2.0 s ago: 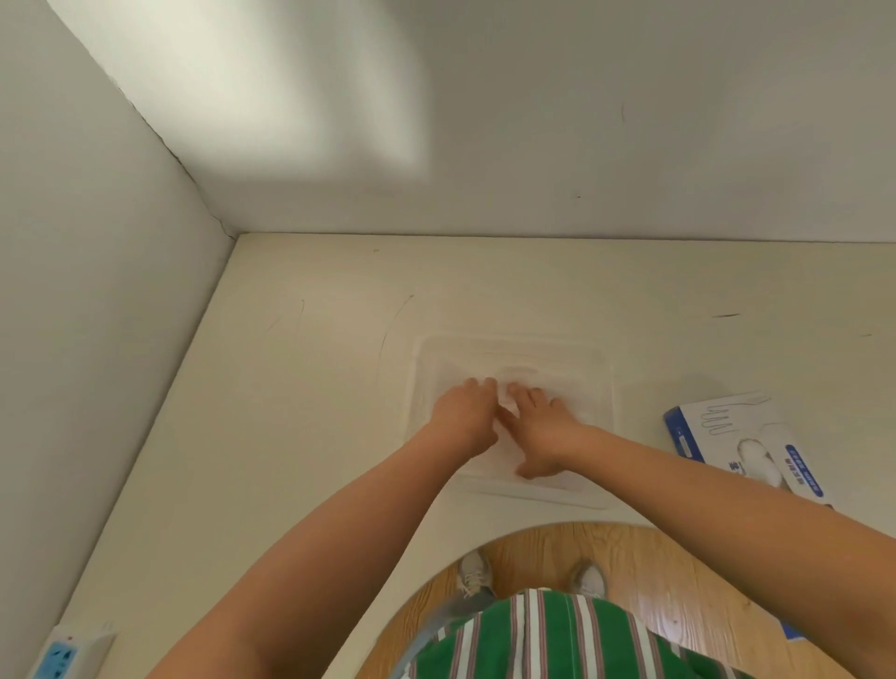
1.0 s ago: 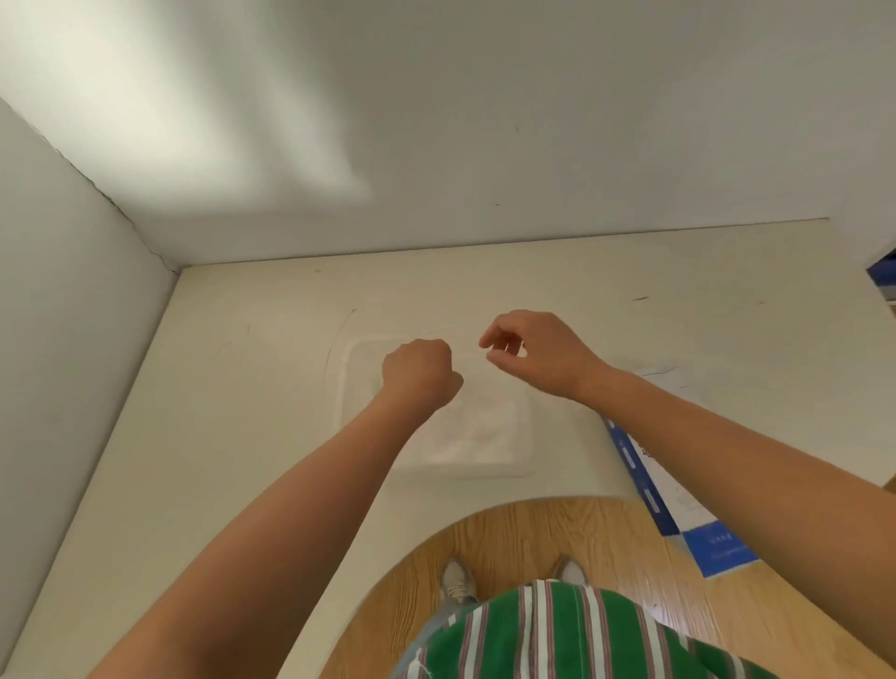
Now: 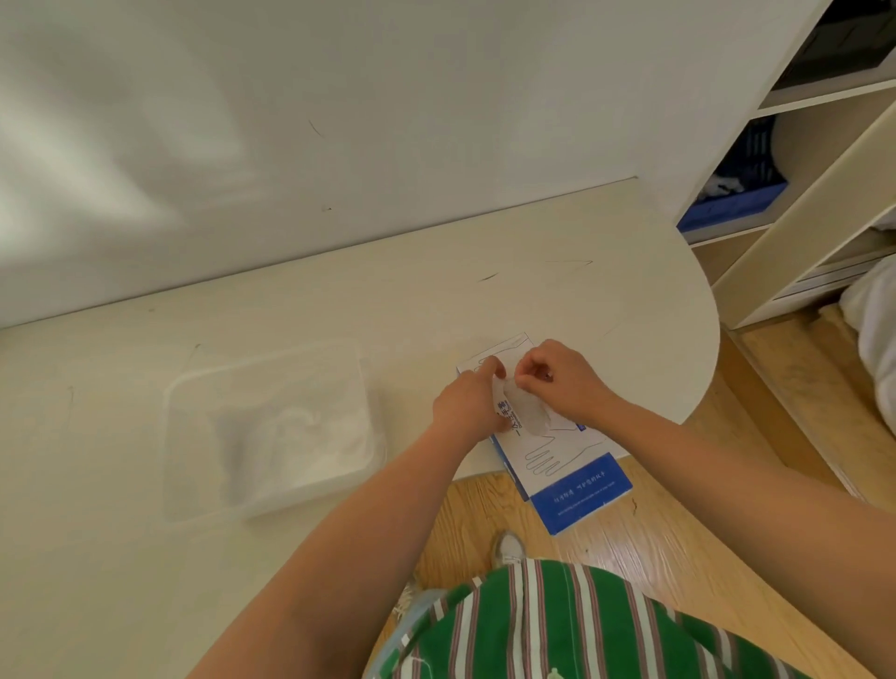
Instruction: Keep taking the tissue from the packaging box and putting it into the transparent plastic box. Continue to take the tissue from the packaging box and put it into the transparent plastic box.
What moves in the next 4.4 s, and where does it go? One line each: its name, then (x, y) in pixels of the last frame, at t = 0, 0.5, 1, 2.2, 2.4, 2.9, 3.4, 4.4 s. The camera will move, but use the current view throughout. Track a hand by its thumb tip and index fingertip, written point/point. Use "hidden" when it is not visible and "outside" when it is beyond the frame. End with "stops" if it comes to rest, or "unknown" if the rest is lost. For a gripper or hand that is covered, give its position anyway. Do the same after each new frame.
blue and white cardboard box: (543, 437) (546, 438) (523, 427) stops
thin translucent plastic glove: (526, 403) (526, 376) (489, 365) (262, 407) (245, 430) (269, 444) (294, 448) (291, 451)
left hand: (507, 421)/(499, 374) (508, 418)/(499, 373) (451, 296)/(473, 334) (186, 376)/(256, 373) (168, 355)/(263, 393) (231, 411)/(239, 407) (248, 441)/(263, 408) (306, 362)/(301, 348)
right hand: (518, 379)/(519, 380) (528, 336)/(532, 346) (497, 348)/(496, 320) (296, 353)/(308, 338) (269, 380)/(267, 363) (260, 420)/(246, 400) (326, 462)/(293, 405) (332, 347)/(334, 353)

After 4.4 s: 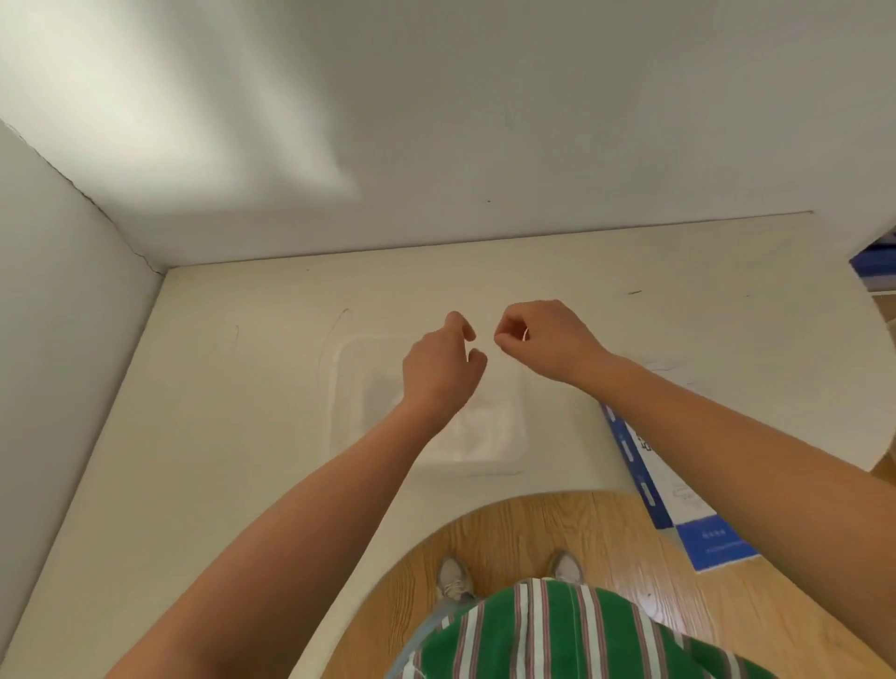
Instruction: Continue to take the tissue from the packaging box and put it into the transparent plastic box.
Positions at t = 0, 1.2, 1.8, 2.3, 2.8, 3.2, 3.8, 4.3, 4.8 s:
blue and white cardboard box: (669, 476) (694, 477) (675, 465) stops
thin translucent plastic glove: hidden (682, 408) (696, 388) (596, 365) (492, 376) (442, 389) (439, 409) (420, 417) (429, 425)
left hand: (472, 345)/(467, 331) (661, 447)/(644, 395) (613, 352)/(628, 347) (597, 344)/(588, 324) (464, 343)/(449, 349) (417, 353)/(432, 344) (421, 371)/(415, 383) (374, 401)/(376, 388) (414, 430)/(407, 391)
right hand: (501, 335)/(498, 341) (685, 394)/(696, 383) (676, 363)/(716, 361) (613, 319)/(585, 336) (521, 311)/(521, 325) (454, 322)/(468, 325) (421, 363)/(427, 356) (424, 425)/(407, 381) (443, 444)/(414, 388)

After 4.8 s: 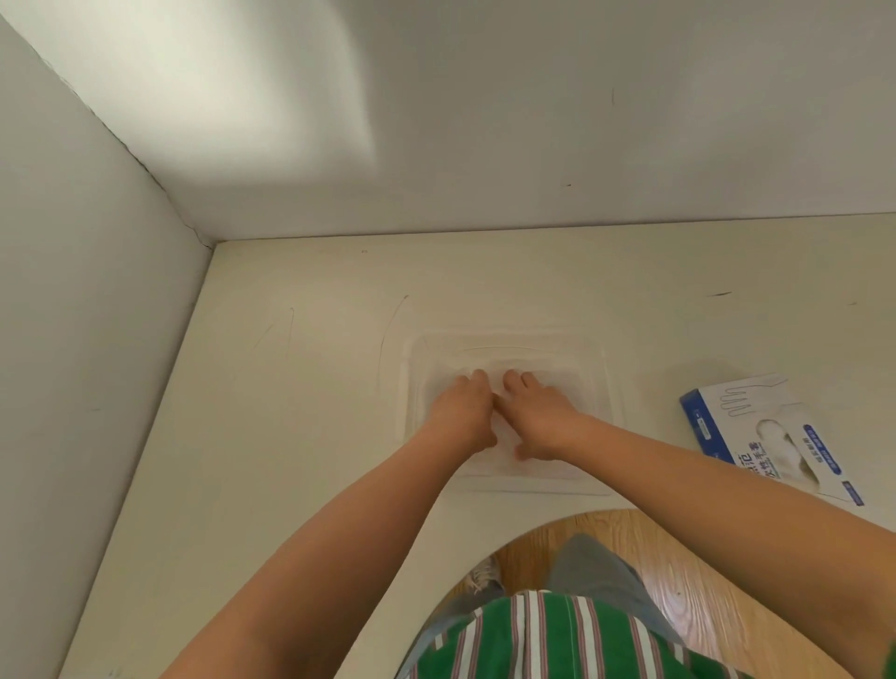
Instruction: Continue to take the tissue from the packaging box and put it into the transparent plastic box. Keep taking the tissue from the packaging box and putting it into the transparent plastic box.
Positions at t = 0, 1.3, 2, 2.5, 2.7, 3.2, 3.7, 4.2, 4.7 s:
blue and white cardboard box: (770, 448) (793, 501) (779, 496) (783, 494) (785, 500) (776, 467) stops
thin translucent plastic glove: (501, 427) (478, 414) (478, 414) (478, 414) (478, 414) (478, 414) (478, 414) hidden hidden
thin translucent plastic glove: hidden hidden (776, 455) (797, 440) (828, 416) (774, 409) (689, 400) (588, 408) (494, 415)
left hand: (488, 432)/(479, 389) (750, 443)/(743, 433) (757, 461)/(733, 431) (758, 463)/(736, 436) (754, 460)/(733, 436) (770, 348)/(764, 383) (688, 385)/(722, 336) (555, 329)/(570, 373) (438, 368)/(446, 378)
right hand: (517, 448)/(484, 385) (775, 440)/(786, 441) (802, 431)/(811, 432) (838, 401)/(843, 414) outside (804, 395)/(812, 367) (734, 369)/(719, 378) (590, 374)/(583, 357) (503, 381)/(496, 360)

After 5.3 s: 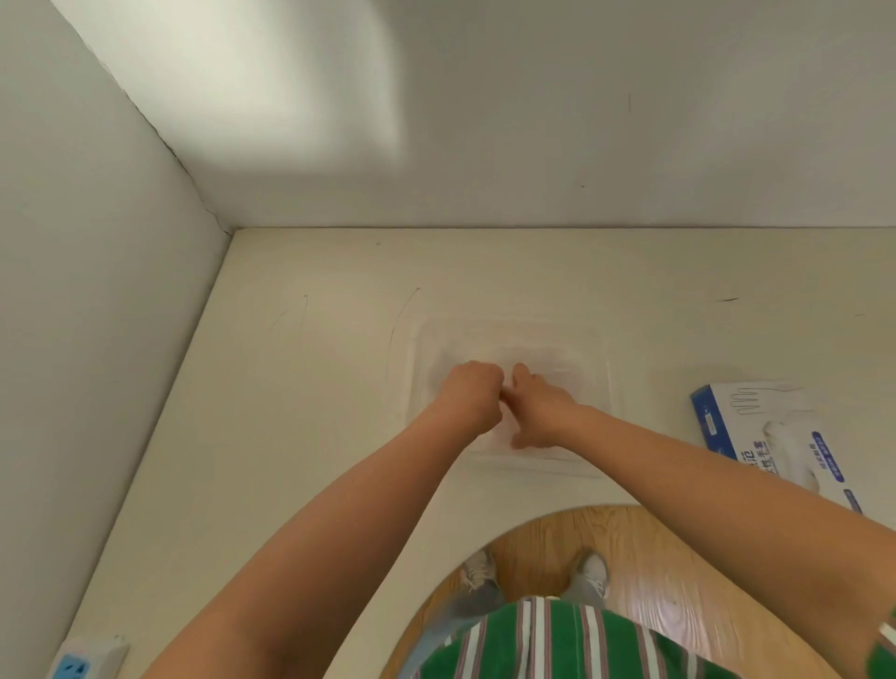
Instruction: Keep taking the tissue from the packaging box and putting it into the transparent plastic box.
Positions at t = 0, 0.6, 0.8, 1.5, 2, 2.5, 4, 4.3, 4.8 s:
blue and white cardboard box: (777, 451) (777, 451) (777, 451) (777, 451) (777, 493) (790, 485) (781, 480) (785, 482) (779, 465)
thin translucent plastic glove: (501, 413) (496, 407) (497, 409) (529, 421) stops
thin translucent plastic glove: hidden hidden hidden hidden hidden (843, 456) outside outside (861, 377)
left hand: (486, 395)/(489, 385) (464, 443)/(470, 361) (463, 447)/(467, 361) (697, 368)/(694, 373) (774, 467)/(765, 450) (774, 471)/(780, 456) (759, 469)/(764, 456) (763, 469)/(765, 456) (806, 342)/(810, 348)
right hand: (513, 439)/(492, 385) (512, 439)/(499, 360) (519, 447)/(502, 362) (723, 373)/(717, 378) (787, 449)/(775, 436) (832, 415)/(836, 416) (887, 406)/outside outside (844, 377)/(819, 341)

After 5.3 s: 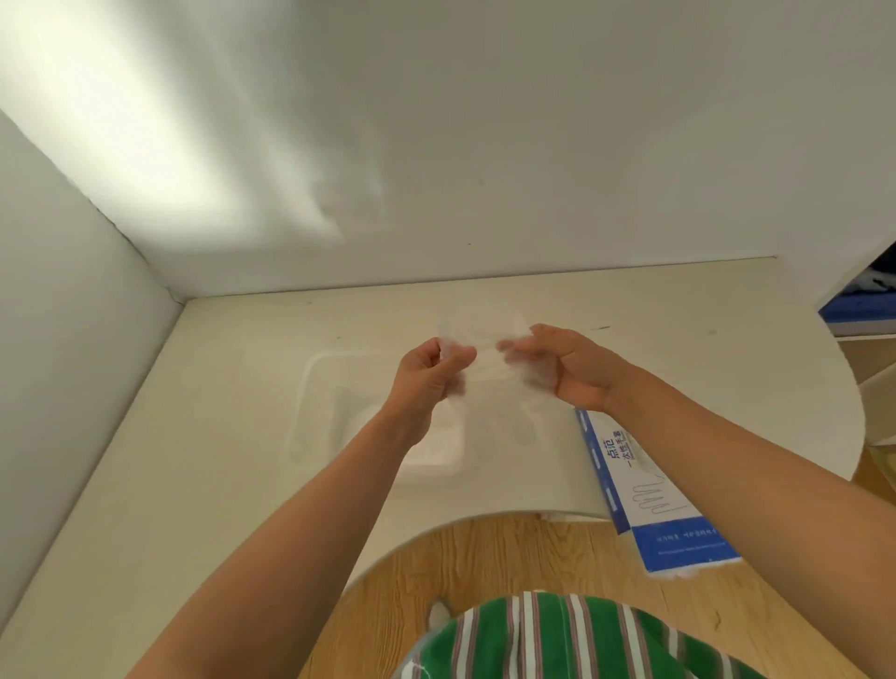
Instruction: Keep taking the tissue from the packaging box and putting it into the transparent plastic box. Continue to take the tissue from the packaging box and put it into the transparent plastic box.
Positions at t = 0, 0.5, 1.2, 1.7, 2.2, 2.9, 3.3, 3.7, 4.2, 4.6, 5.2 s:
thin translucent plastic glove: (493, 371) (382, 409) (379, 427) (399, 427) (391, 431) (392, 427) (396, 436) stops
thin translucent plastic glove: hidden hidden (640, 428) (640, 428) (640, 428) (640, 428) (646, 436) (652, 444) (657, 435) (694, 393) (636, 385)
thin translucent plastic glove: hidden hidden hidden hidden hidden hidden hidden hidden hidden (727, 409) (707, 420)
left hand: (476, 354)/(459, 363) (328, 344)/(341, 364) (352, 388)/(356, 379) (367, 402)/(376, 388) (371, 466)/(372, 411) (360, 443)/(361, 415) (499, 365)/(499, 369) (628, 454)/(616, 425) (641, 474)/(617, 416) (640, 475)/(617, 420) (613, 376)/(617, 380)
right hand: (511, 347)/(527, 339) (416, 363)/(396, 344) (372, 389)/(367, 375) (409, 459)/(402, 405) (385, 442)/(379, 407) (416, 444)/(411, 404) (532, 352)/(528, 359) (637, 440)/(677, 450) (677, 423)/(677, 438) (742, 363)/(765, 381) (692, 411)/(672, 421)

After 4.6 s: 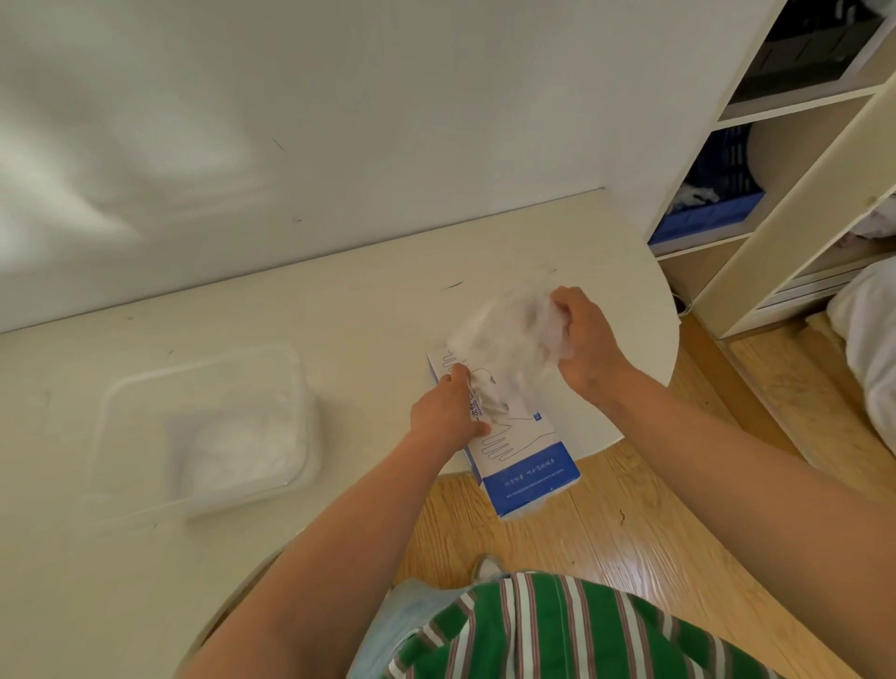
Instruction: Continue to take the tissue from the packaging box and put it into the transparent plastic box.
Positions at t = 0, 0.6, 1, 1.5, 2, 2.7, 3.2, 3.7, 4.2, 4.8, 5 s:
thin translucent plastic glove: (504, 339) (460, 341) (415, 383) (368, 387) (388, 395) (383, 384) (302, 388) (217, 434) (229, 432) (249, 436) (248, 438)
thin translucent plastic glove: (524, 350) (516, 363) (478, 403) (447, 402) (491, 417) (494, 452) stops
left hand: (489, 424)/(465, 376) (438, 337)/(442, 339) (392, 343)/(395, 341) (358, 347)/(365, 352) (387, 332)/(389, 346) (358, 314)/(396, 301) (233, 341)/(265, 346) (172, 409)/(172, 416) (164, 433)/(160, 415) (228, 473)/(212, 410) (226, 481)/(213, 408)
right hand: (546, 300)/(557, 315) (513, 355)/(502, 368) (434, 337)/(439, 347) (420, 337)/(411, 342) (510, 351)/(493, 363) (472, 339)/(485, 341) (330, 345)/(339, 341) (222, 394)/(219, 382) (241, 446)/(232, 404) (267, 468)/(252, 399) (248, 437)/(261, 390)

